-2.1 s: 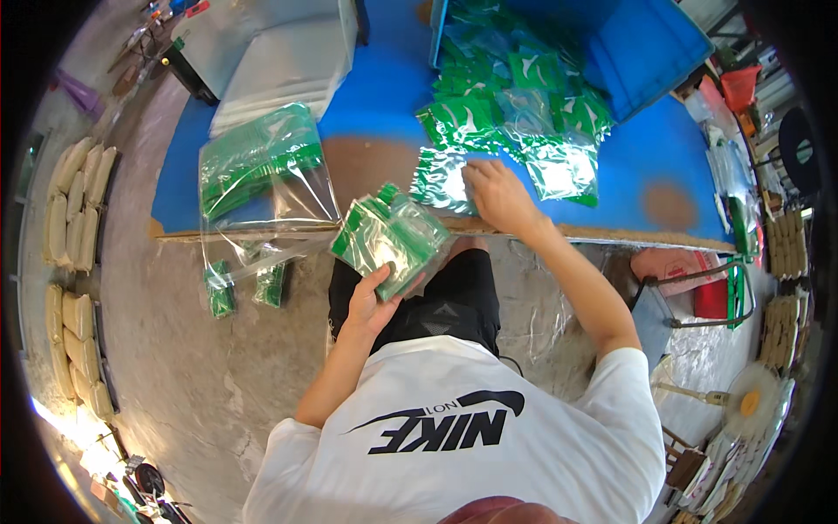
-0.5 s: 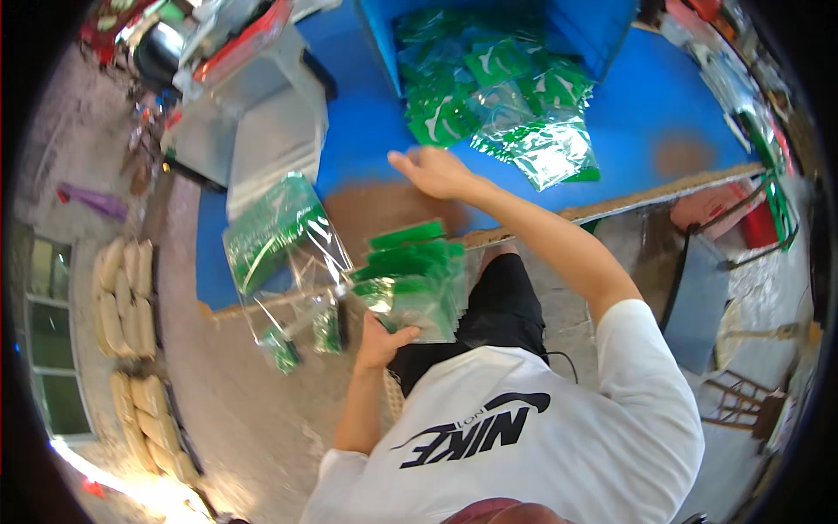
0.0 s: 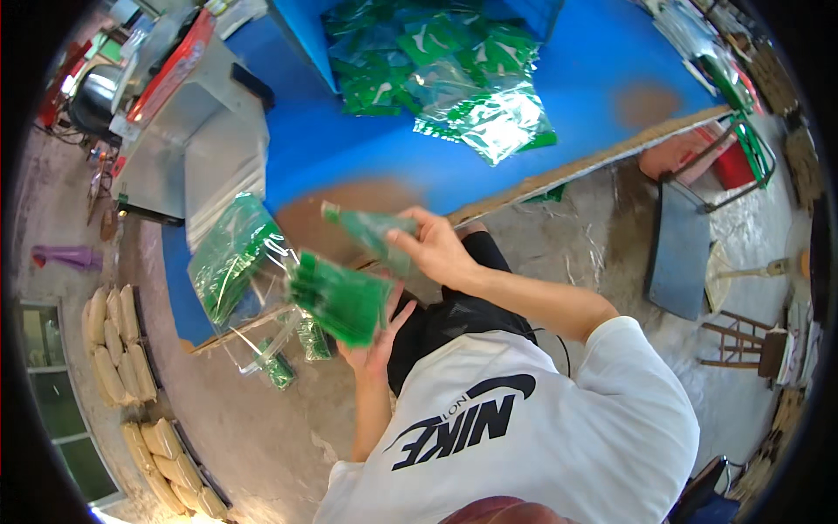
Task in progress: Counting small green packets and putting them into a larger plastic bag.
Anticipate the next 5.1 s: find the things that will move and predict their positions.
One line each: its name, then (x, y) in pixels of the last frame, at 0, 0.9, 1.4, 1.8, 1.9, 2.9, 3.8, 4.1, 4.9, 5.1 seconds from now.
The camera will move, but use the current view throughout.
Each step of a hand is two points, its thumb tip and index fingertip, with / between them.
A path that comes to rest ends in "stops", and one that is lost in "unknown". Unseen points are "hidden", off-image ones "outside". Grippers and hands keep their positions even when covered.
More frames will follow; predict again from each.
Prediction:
thick stack of green packets: (340, 299) (385, 269) (379, 260) (376, 274) (378, 270) (322, 229) (339, 195) (359, 202) (362, 281) (375, 288)
small green packet: (504, 124) (501, 112) (456, 120) (387, 219) hidden hidden hidden hidden hidden hidden
left hand: (340, 320)/(364, 279) (380, 308)/(388, 278) (378, 306)/(380, 279) (376, 316)/(376, 286) (377, 314)/(375, 284) (366, 267)/(329, 232) (366, 229)/(337, 193) (381, 234)/(353, 198) (319, 316)/(310, 249) (348, 298)/(323, 257)
right hand: (389, 242)/(386, 240) (469, 138)/(490, 118) (436, 148)/(452, 134) (406, 250)/(417, 238) (398, 233)/(408, 231) (380, 261)/(351, 171) (368, 236)/(359, 173) (378, 230)/(368, 171) (396, 266)/(375, 263) (391, 298)/(389, 218)

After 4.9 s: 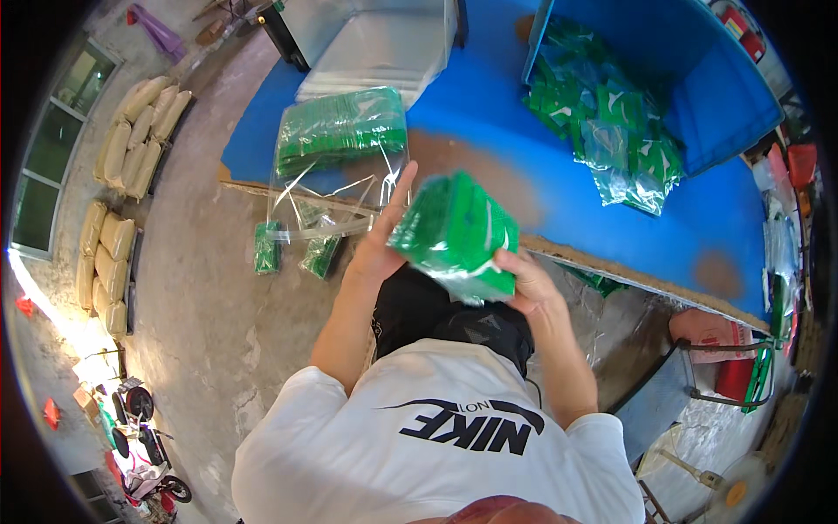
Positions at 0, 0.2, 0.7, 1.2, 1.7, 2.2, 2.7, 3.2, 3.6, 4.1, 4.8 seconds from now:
thick stack of green packets: (457, 236) (458, 250) (485, 167) (479, 171) (482, 169) (501, 170) (503, 168) (411, 216) (437, 196) (422, 153) hidden
large clear plastic bag of packets: (340, 155) (340, 155) (340, 155) (340, 155) (340, 155) (340, 155) (346, 151) (360, 138) (386, 163) (412, 177) (434, 166)
left hand: (405, 235)/(430, 176) (439, 241)/(433, 191) (469, 175)/(461, 134) (461, 127)/(467, 138) (457, 121)/(467, 135) (397, 140)/(402, 129) (310, 198)/(315, 173) (366, 158)/(363, 151) (420, 156)/(415, 153) (395, 126)/(377, 105) (378, 118)/(397, 115)
right hand: (501, 247)/(467, 230) (467, 268)/(503, 205) (485, 201)/(538, 135) (477, 202)/(527, 140) (479, 198)/(530, 137) (495, 201)/(548, 150) (501, 194)/(555, 153) (427, 205)/(422, 179) (434, 183)/(450, 169) (432, 147)/(424, 145) (460, 139)/(483, 139)

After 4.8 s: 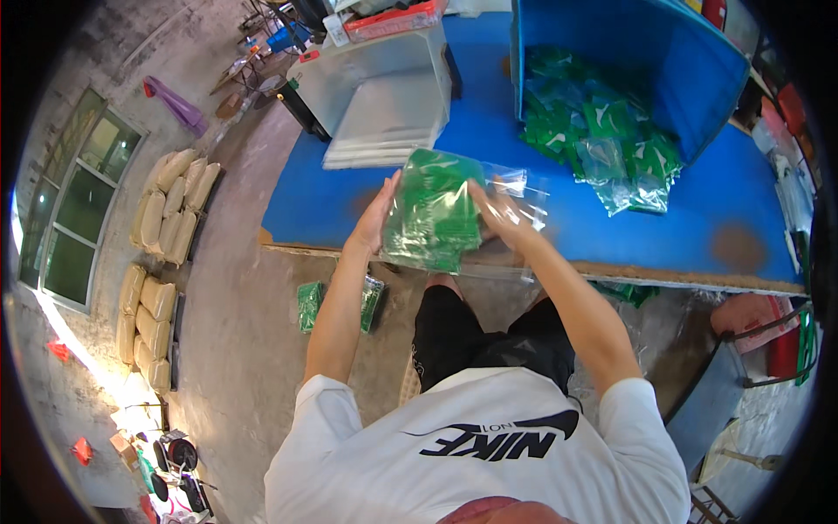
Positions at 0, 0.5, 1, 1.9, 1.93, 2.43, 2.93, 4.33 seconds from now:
large clear plastic bag of packets: (452, 214) (468, 216) (483, 219) (484, 209) (487, 212) (481, 215) (489, 213) (481, 217)
left hand: (395, 178)/(412, 173) (427, 208)/(415, 185) (444, 225)/(422, 186) (435, 287)/(400, 263) (440, 292)/(410, 270) (421, 304)/(411, 298) (417, 214)/(397, 197) (422, 270)/(435, 262)
right hand: (468, 185)/(491, 181) (464, 221)/(496, 190) (491, 225)/(499, 198) (454, 275)/(446, 254) (454, 275)/(446, 252) (440, 308)/(437, 296) (436, 310)/(440, 307) (568, 256)/(564, 247)

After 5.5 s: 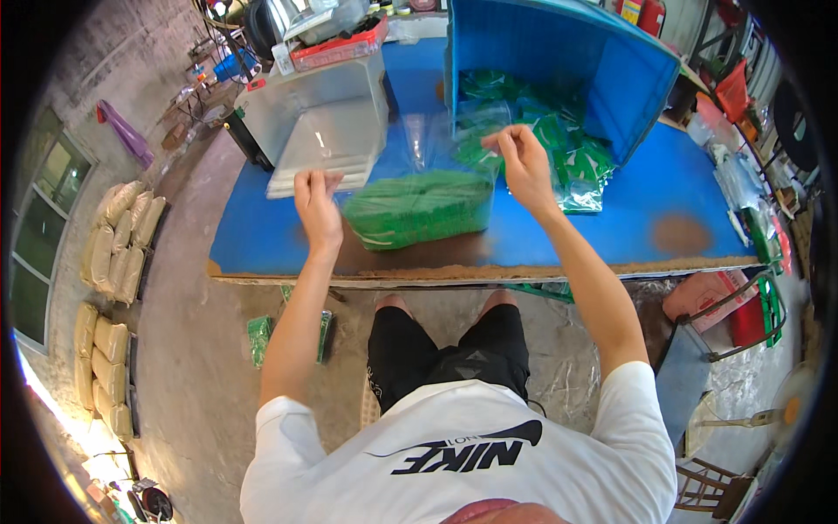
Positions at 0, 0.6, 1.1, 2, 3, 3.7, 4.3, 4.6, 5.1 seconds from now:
large clear plastic bag of packets: (419, 196) (422, 243) (423, 246) (418, 320) (296, 322) stops
loose pile of green packets: (543, 138) (543, 138) (543, 138) (543, 138) (544, 148) (530, 161) stops
small green packet: hidden hidden hidden hidden hidden hidden (409, 272) (400, 287) (394, 277)
small green packet: hidden hidden hidden hidden hidden hidden (476, 250) (467, 268) hidden
left hand: (314, 168)/(323, 171) (331, 252)/(336, 265) (352, 228)/(341, 224) (352, 309)/(377, 304) (400, 254)/(379, 232) (390, 261)/(378, 250) (419, 279)/(427, 275) (396, 292)/(391, 280) (401, 290)/(396, 280)
right hand: (504, 132)/(498, 137) (491, 231)/(496, 252) (495, 207)/(503, 203) (419, 266)/(423, 273) (530, 152)/(552, 128) (508, 168)/(516, 166) (444, 290)/(439, 264) (499, 280)/(484, 251) (427, 258)/(435, 241)

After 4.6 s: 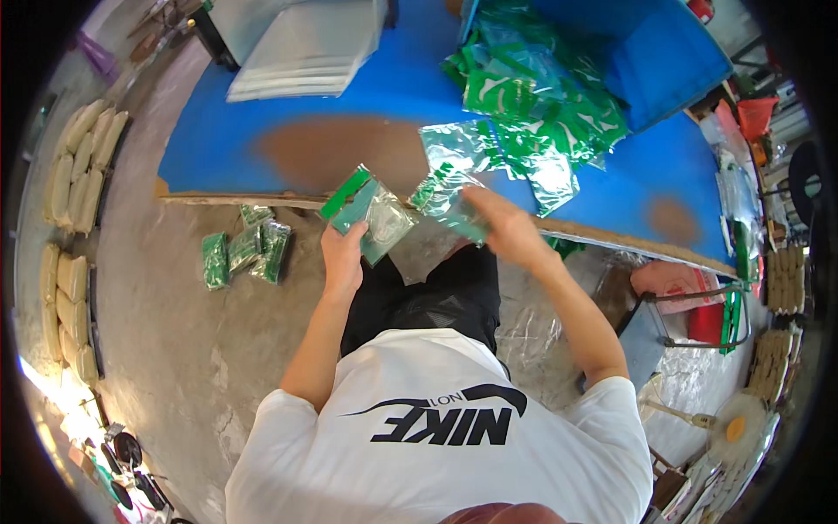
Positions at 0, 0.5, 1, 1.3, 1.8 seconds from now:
small green packet: (369, 215) (363, 203) (394, 215) (429, 228) (387, 210)
small green packet: (553, 181) (553, 181) (532, 180) (497, 180) hidden
left hand: (365, 220)/(360, 205) (371, 219)/(365, 206) (394, 232)/(395, 222) (411, 230)/(421, 223) (380, 230)/(379, 208)
right hand: (485, 222)/(474, 187) (406, 186)/(417, 167) (496, 215)/(522, 188) (497, 219)/(499, 207) (430, 127)/(460, 94)

